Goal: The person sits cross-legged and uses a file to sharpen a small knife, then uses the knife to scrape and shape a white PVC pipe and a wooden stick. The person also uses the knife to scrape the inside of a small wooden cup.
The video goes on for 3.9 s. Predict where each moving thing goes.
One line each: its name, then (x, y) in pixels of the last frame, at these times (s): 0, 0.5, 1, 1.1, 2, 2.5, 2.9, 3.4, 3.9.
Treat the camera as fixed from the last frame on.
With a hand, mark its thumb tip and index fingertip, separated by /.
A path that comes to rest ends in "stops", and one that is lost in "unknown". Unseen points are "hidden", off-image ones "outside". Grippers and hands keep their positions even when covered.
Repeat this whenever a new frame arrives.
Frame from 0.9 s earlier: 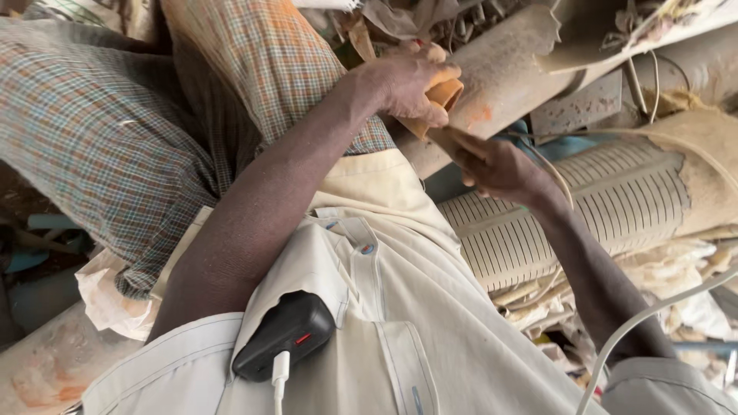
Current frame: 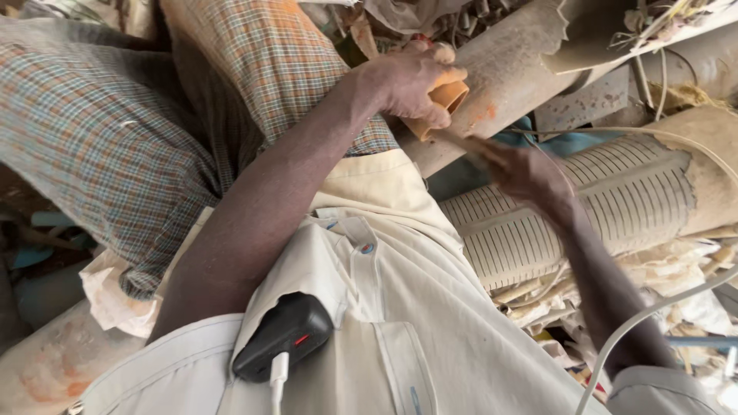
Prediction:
short orange-brown cup-like pipe piece: (436, 104) (430, 102) (429, 104) (427, 101) (419, 105) (423, 105) (417, 106) (420, 99) (414, 107)
green-handled knife: (496, 158) (492, 159) (504, 160) (509, 151) (518, 145) (525, 131) (495, 146) (497, 150) (470, 151)
left hand: (437, 129)/(455, 71) (439, 127)/(453, 70) (447, 124)/(451, 72) (447, 122)/(450, 71) (448, 109)/(448, 68) (449, 101)/(447, 79) (453, 106)/(450, 75) (451, 95)/(433, 81) (454, 96)/(440, 62)
right hand: (478, 154)/(462, 139) (490, 152)/(471, 131) (485, 157)/(469, 139) (493, 144)/(476, 131) (498, 133)/(473, 114) (494, 128)/(475, 111) (468, 151)/(454, 136) (468, 141)/(456, 122) (452, 148)/(441, 127)

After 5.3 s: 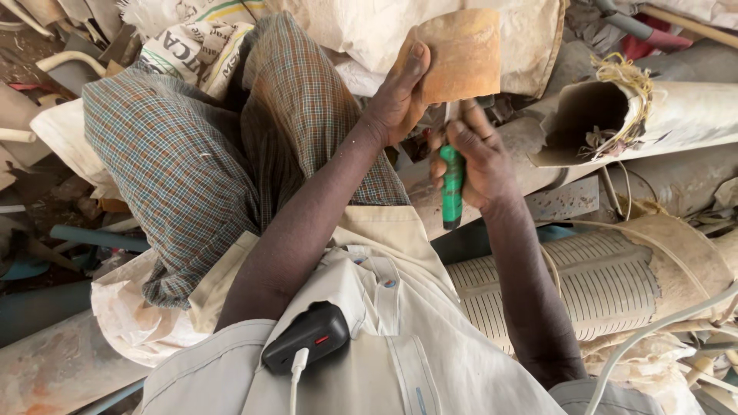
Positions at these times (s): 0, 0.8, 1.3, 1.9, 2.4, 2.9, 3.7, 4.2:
short orange-brown cup-like pipe piece: (454, 55) (438, 57) (441, 57) (403, 66) (384, 71) (382, 72) (380, 82) (391, 65)
green-handled knife: (452, 148) (451, 136) (453, 132) (424, 143) (403, 150) (401, 150) (379, 159) (388, 140)
left hand: (420, 53)/(436, 31) (422, 47)/(415, 22) (423, 56)/(419, 34) (386, 38)/(376, 27) (377, 34)/(366, 31) (380, 35)/(358, 35) (374, 35)/(362, 30) (383, 26)/(367, 23)
right hand: (453, 125)/(446, 98) (451, 140)/(457, 101) (442, 143)/(443, 107) (412, 147)/(419, 113) (393, 150)/(401, 120) (389, 154)/(395, 119) (372, 153)/(381, 126) (385, 140)/(389, 113)

